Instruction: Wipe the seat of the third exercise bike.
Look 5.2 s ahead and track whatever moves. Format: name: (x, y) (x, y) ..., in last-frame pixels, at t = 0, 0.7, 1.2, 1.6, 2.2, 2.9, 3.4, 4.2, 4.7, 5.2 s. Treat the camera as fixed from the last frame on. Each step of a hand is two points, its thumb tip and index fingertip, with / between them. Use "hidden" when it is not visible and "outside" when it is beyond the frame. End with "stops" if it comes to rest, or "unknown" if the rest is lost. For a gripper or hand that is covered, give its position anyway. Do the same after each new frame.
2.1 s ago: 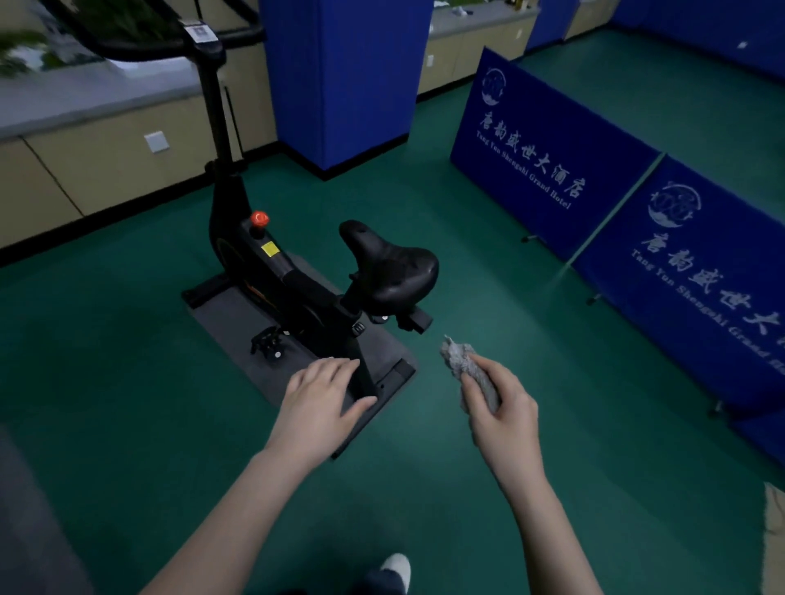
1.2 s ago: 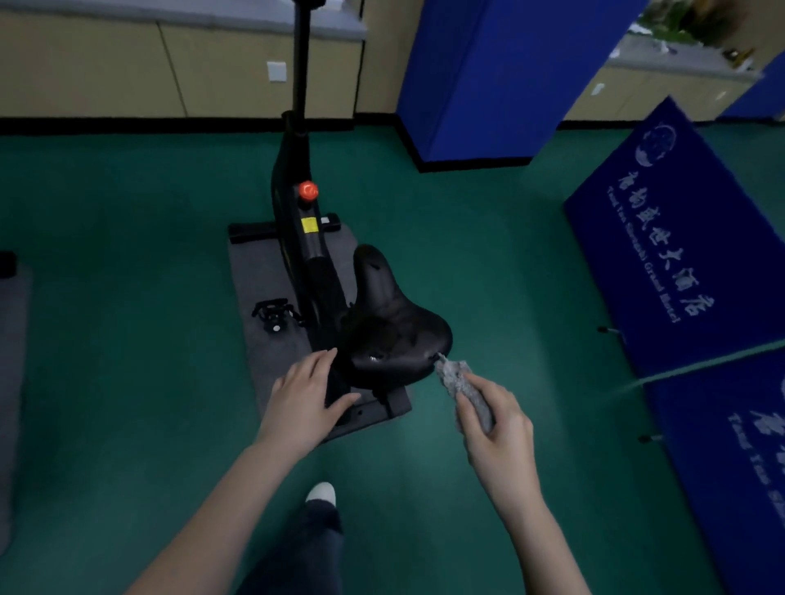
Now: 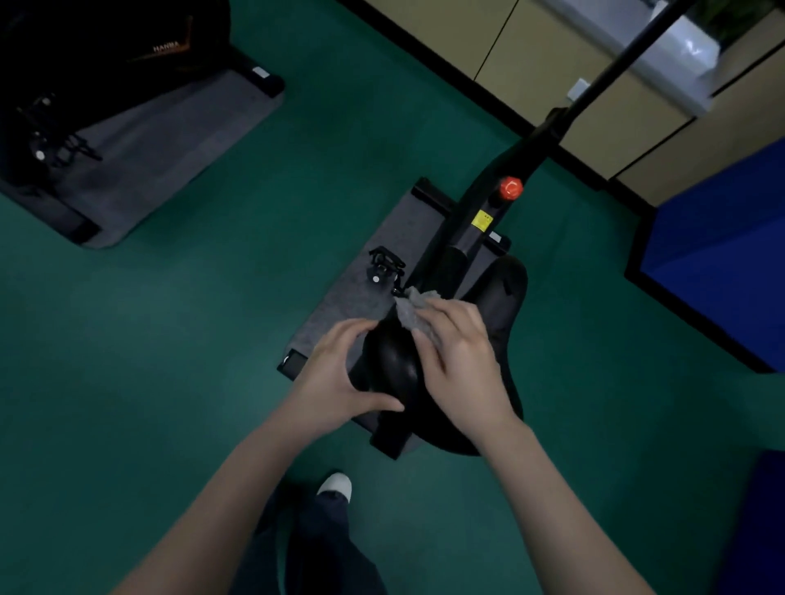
gray rag: (420, 315) (482, 273) (526, 275) (501, 331) (500, 373) (525, 412) (519, 418) (508, 432) (463, 397) (421, 367)
left hand: (410, 411)/(384, 323) (444, 323)/(443, 305) (463, 317)/(481, 281) (456, 324)/(467, 299) (436, 349)/(439, 314) (423, 417)/(415, 311) (402, 422)/(413, 317) (380, 410)/(406, 314) (378, 407)/(401, 315) (378, 398)/(385, 318)
right hand: (421, 333)/(421, 311) (486, 296)/(480, 276) (530, 263)/(517, 255) (485, 356)/(494, 325) (489, 398)/(497, 368) (526, 409)/(519, 388) unknown

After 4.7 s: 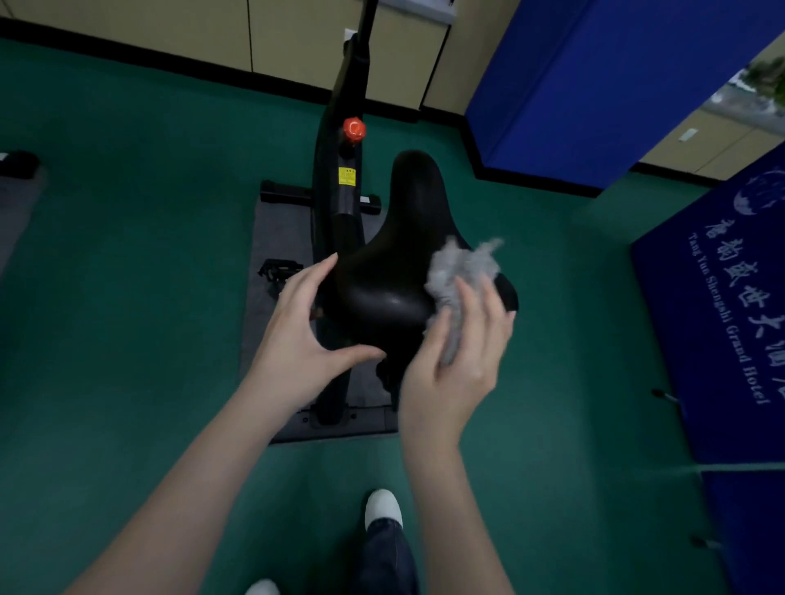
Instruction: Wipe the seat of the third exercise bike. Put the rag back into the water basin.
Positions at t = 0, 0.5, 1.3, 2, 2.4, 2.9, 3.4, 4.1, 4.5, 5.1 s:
gray rag: (459, 285) (402, 284) (313, 282) (313, 292) (376, 245) (598, 248) outside outside outside (753, 22)
left hand: (386, 355)/(345, 254) (379, 350)/(329, 275) (395, 340)/(349, 314) (390, 332)/(359, 322) (367, 335)/(334, 322) (406, 274)/(399, 251) (617, 294)/(586, 254) outside/(745, 228) (695, 115)/(667, 101) (662, 32)/(639, 22)
right hand: (449, 314)/(456, 282) (407, 311)/(406, 277) (309, 283)/(306, 290) (309, 290)/(304, 303) (387, 257)/(365, 242) (593, 275)/(583, 231) outside outside outside (752, 23)/(748, 17)

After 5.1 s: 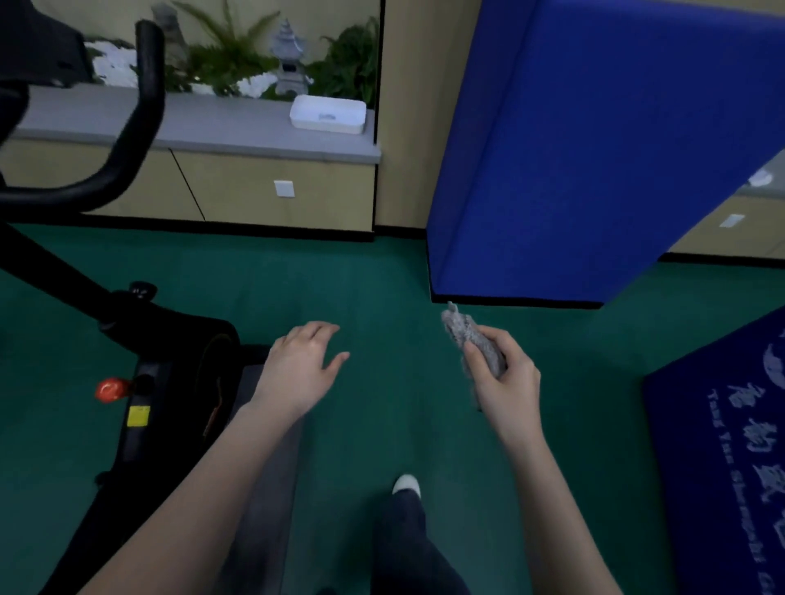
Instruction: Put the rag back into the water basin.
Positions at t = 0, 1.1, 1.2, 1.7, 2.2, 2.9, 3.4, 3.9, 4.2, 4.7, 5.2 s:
gray rag: (472, 341) (418, 93) (413, 86) (383, 39) (338, 20) outside (313, 1) (313, 6) (312, 4) outside (304, 1)
left hand: (346, 349)/(336, 321) (353, 127)/(337, 121) (347, 120)/(331, 115) (332, 70)/(318, 69) (298, 47)/(286, 47) (287, 17)/(283, 20) (313, 3)/(314, 8) (306, 2)/(304, 2) (305, 0)/(307, 3) outside/(310, 5) outside/(307, 7)
right hand: (467, 345)/(468, 331) (416, 94)/(414, 87) (411, 87)/(407, 84) (382, 39)/(378, 37) (338, 21)/(335, 16) outside outside (316, 1)/(315, 3) outside outside outside

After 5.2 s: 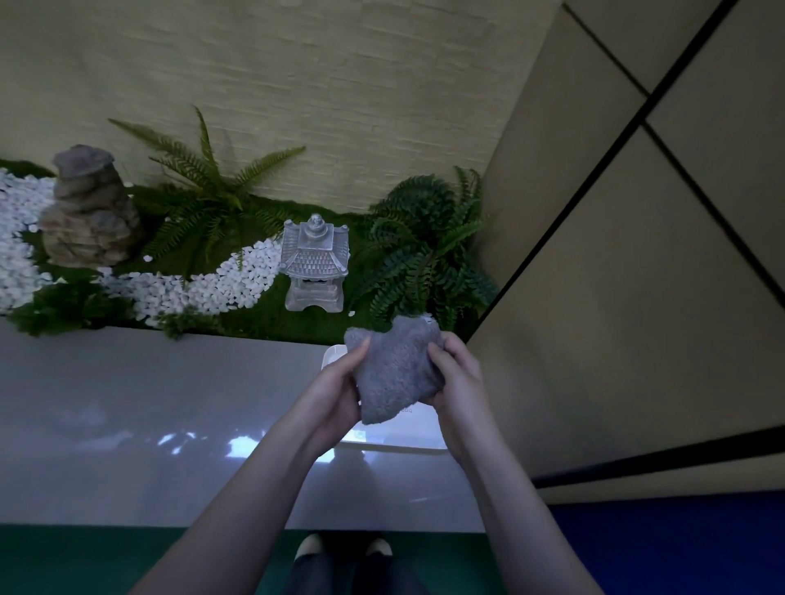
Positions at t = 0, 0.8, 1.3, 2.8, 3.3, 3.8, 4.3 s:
gray rag: (395, 368) (398, 381) (393, 386) (390, 404) stops
left hand: (373, 341)/(393, 348) (376, 354)/(399, 356) (382, 355)/(396, 356) (367, 384)/(379, 389) (378, 381)/(382, 380) (382, 404)/(384, 382) (382, 406)/(370, 374)
right hand: (424, 343)/(410, 342) (441, 379)/(431, 377) (414, 360)/(402, 361) (416, 395)/(408, 404) (405, 386)/(408, 389) (403, 396)/(404, 379) (403, 394)/(413, 370)

